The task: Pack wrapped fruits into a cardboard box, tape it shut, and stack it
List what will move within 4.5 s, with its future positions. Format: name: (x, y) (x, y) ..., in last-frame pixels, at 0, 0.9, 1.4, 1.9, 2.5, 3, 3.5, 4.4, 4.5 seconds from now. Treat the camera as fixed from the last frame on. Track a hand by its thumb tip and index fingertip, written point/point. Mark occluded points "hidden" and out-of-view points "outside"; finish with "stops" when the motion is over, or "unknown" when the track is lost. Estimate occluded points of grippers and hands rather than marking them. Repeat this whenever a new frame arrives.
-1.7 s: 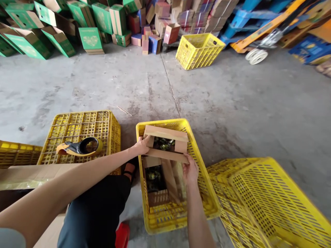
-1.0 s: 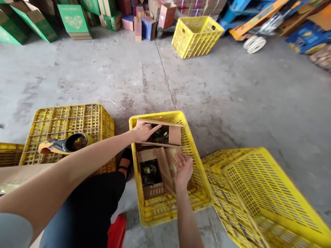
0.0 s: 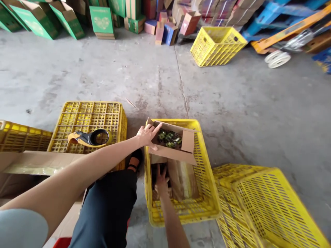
wide open cardboard box: (31, 180) (31, 180) (31, 180) (31, 180) (31, 180) (31, 180) (28, 192) (48, 173) (49, 172)
small wrapped green fruit: (160, 185) (164, 138) hidden hidden hidden hidden hidden hidden hidden
left hand: (156, 149)/(161, 123) (155, 148)/(160, 122) (158, 146)/(155, 136) (153, 144)/(156, 144) (155, 141)/(153, 142) (139, 133)/(147, 129) outside/(9, 177) (26, 203)/(32, 179) (29, 195)/(38, 172)
right hand: (160, 181)/(159, 167) (171, 137)/(170, 135) (163, 173)/(159, 173) (157, 183)/(158, 185) (165, 137)/(161, 135) (166, 153)/(163, 149) (36, 198)/(39, 196) (77, 157)/(79, 138) (74, 157)/(78, 140)

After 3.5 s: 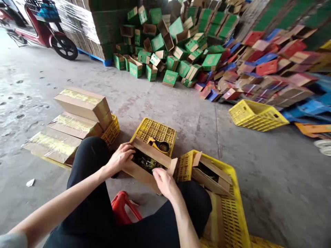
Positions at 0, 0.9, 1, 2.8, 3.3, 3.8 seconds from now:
plastic-wrapped green fruit pack: (148, 163) (148, 163) (148, 163) (143, 152) (143, 155) (148, 162)
left hand: (132, 154)/(136, 152) (134, 170)/(137, 158) (139, 166)/(142, 156) (143, 145)/(144, 143) (142, 144)/(142, 147) (142, 159)/(146, 156)
right hand: (155, 170)/(149, 170) (156, 157)/(162, 147) (155, 157)/(160, 148) unknown

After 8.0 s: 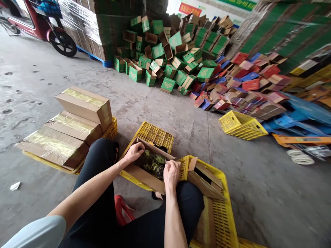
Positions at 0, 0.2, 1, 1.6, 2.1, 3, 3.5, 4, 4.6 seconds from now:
left hand: (141, 152)/(143, 151) (148, 155)/(148, 154) (144, 154)/(144, 156) (140, 153)/(142, 151) (141, 157)/(142, 156) (146, 163)/(145, 153) (145, 163)/(144, 152) (142, 163)/(143, 157) (138, 154)/(142, 153)
right hand: (168, 162)/(165, 162) (154, 162)/(157, 154) (151, 160)/(153, 154) (151, 160)/(153, 153) (153, 159)/(156, 153) (150, 162)/(155, 156) (145, 170)/(154, 155) (149, 171)/(154, 156) (155, 171)/(156, 156)

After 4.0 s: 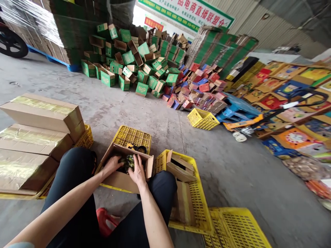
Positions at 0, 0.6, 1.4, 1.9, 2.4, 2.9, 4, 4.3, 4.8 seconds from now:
wide open cardboard box: (127, 168) (128, 164) (130, 162) stops
plastic-wrapped green fruit pack: (129, 162) (130, 160) (130, 159) (132, 160) (129, 161) (130, 158) (135, 157) (130, 159) (132, 157)
left hand: (123, 163)/(123, 158) (117, 156)/(121, 153) (126, 155)/(129, 146) unknown
right hand: (130, 169)/(134, 155) (136, 168)/(136, 154) (131, 161)/(135, 150) (140, 159)/(136, 155) (135, 160)/(129, 157) (127, 164)/(127, 156) (135, 158)/(138, 154) (132, 160)/(133, 154) (136, 156)/(136, 156)

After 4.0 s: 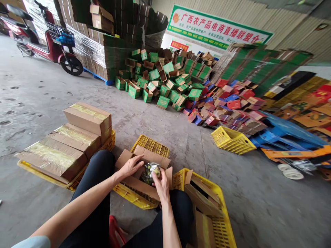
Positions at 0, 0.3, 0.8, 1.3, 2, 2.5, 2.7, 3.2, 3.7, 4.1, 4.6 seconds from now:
left hand: (142, 164)/(144, 155) (143, 167)/(144, 167) (145, 163)/(145, 163) (144, 160)/(140, 165) unknown
right hand: (153, 172)/(155, 168) (150, 174)/(151, 167) (154, 170)/(153, 170) (158, 168)/(156, 169) (163, 166)/(163, 167) (162, 167)/(161, 168) (160, 168)/(158, 168) (155, 169)/(155, 167) stops

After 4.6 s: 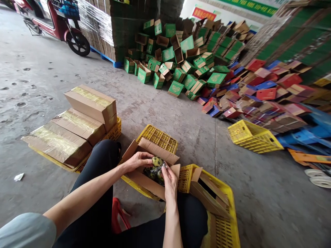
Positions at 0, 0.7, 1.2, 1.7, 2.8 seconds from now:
left hand: (153, 162)/(155, 158) (155, 158)/(154, 164) (154, 155)/(151, 162) (155, 159)/(150, 165) (150, 152)/(147, 158)

